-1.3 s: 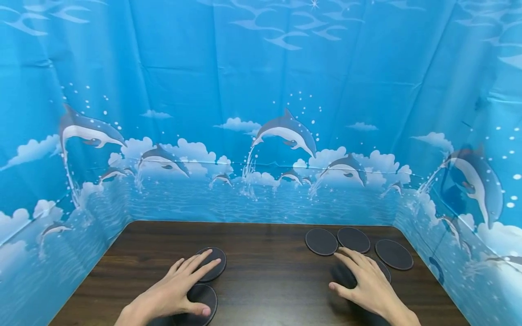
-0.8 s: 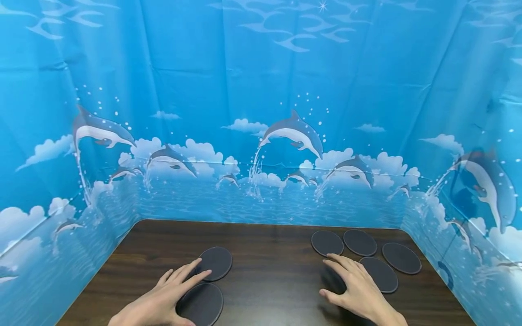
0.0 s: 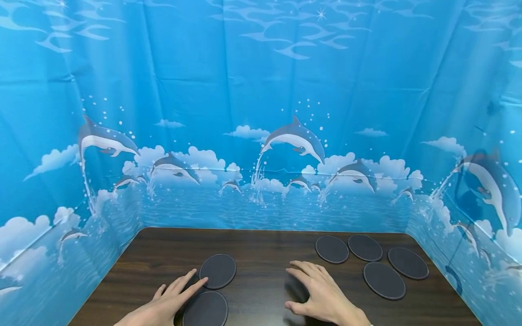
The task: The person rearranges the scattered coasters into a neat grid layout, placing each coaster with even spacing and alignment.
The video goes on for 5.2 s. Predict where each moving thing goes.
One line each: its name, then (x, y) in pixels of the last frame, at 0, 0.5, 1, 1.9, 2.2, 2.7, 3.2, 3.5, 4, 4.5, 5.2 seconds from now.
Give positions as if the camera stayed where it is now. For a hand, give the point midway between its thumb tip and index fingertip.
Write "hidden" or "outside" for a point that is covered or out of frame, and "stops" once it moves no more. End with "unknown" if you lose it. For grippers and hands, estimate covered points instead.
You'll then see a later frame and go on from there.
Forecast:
round black coaster: (205, 312) (205, 312) (205, 312) (203, 314) (205, 313) (233, 303) (262, 301) (268, 299) stops
left hand: (195, 303) (191, 303) (186, 306) (192, 311) (196, 311) (223, 301) (251, 297) (258, 295) (258, 297) (257, 296) (232, 282)
right hand: (279, 285) (255, 291) (220, 309) (207, 315) (210, 313) (236, 303) (264, 301) (269, 300) (270, 300) (270, 297) (260, 277)

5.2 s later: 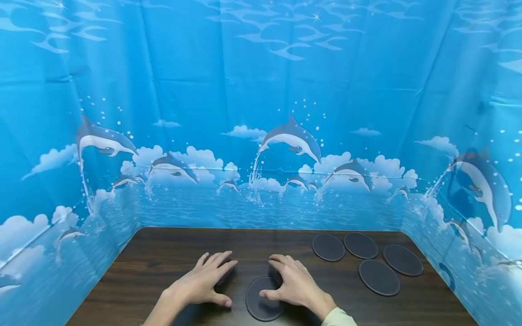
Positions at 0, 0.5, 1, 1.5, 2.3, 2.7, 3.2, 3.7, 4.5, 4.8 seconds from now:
round black coaster: (215, 269) (215, 269) (215, 269) (215, 269) (215, 269) (213, 272) (213, 274) (223, 269) (266, 266) (288, 271)
left hand: (229, 280) (205, 281) (196, 277) (197, 273) (198, 274) (198, 275) (199, 276) (208, 272) (253, 267) (273, 273)
right hand: (258, 275) (243, 272) (228, 272) (221, 269) (221, 275) (219, 278) (219, 277) (229, 274) (272, 272) (294, 277)

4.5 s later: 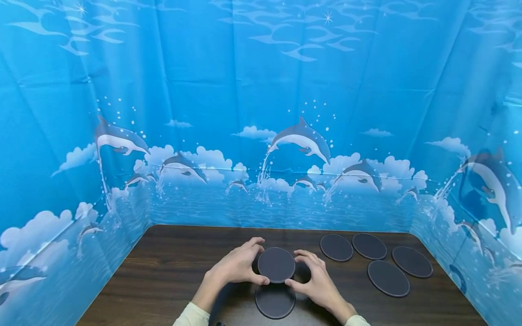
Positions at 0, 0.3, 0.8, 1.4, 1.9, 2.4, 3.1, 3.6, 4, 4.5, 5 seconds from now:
round black coaster: (276, 265) (298, 271) (316, 286) (319, 296) (313, 294) (305, 295) (298, 295) stops
left hand: (262, 266) (282, 272) (298, 288) (298, 295) (292, 294) (286, 293) (279, 293) (295, 262) (310, 246) (316, 248) (317, 251)
right hand: (282, 272) (303, 277) (324, 292) (326, 303) (319, 301) (311, 300) (306, 299) (331, 275) (342, 257) (340, 257) (337, 258)

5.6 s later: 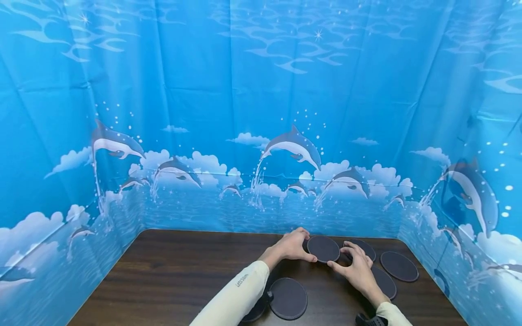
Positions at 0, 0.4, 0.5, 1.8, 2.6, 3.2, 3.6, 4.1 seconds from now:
round black coaster: (324, 249) (323, 254) (324, 256) (328, 295) stops
left hand: (308, 249) (306, 256) (306, 257) (305, 301) (303, 298) (302, 298) (302, 299) (308, 291)
right hand: (328, 256) (329, 264) (330, 266) (334, 306) (330, 307) (333, 308) (333, 308) (342, 303)

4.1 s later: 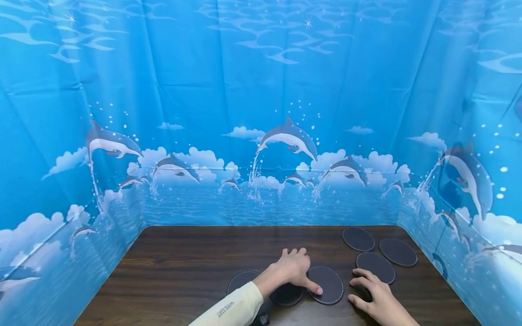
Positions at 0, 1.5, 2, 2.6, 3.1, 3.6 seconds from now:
round black coaster: (375, 268) (371, 264) (354, 253) (307, 265) (266, 287) (244, 321)
left hand: (308, 280) (350, 264) (334, 253) (289, 270) (247, 296) outside
right hand: (341, 290) (376, 276) (360, 267) (315, 276) (276, 299) outside

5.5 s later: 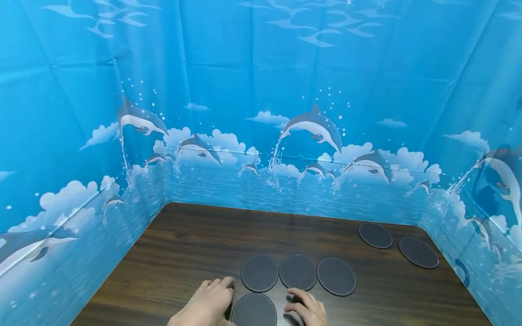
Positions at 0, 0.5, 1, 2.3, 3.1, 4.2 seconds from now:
left hand: (230, 313) (264, 271) (299, 259) (355, 235) (357, 239) (358, 243)
right hand: (277, 317) (314, 294) (343, 278) (382, 255) (383, 247) (381, 243)

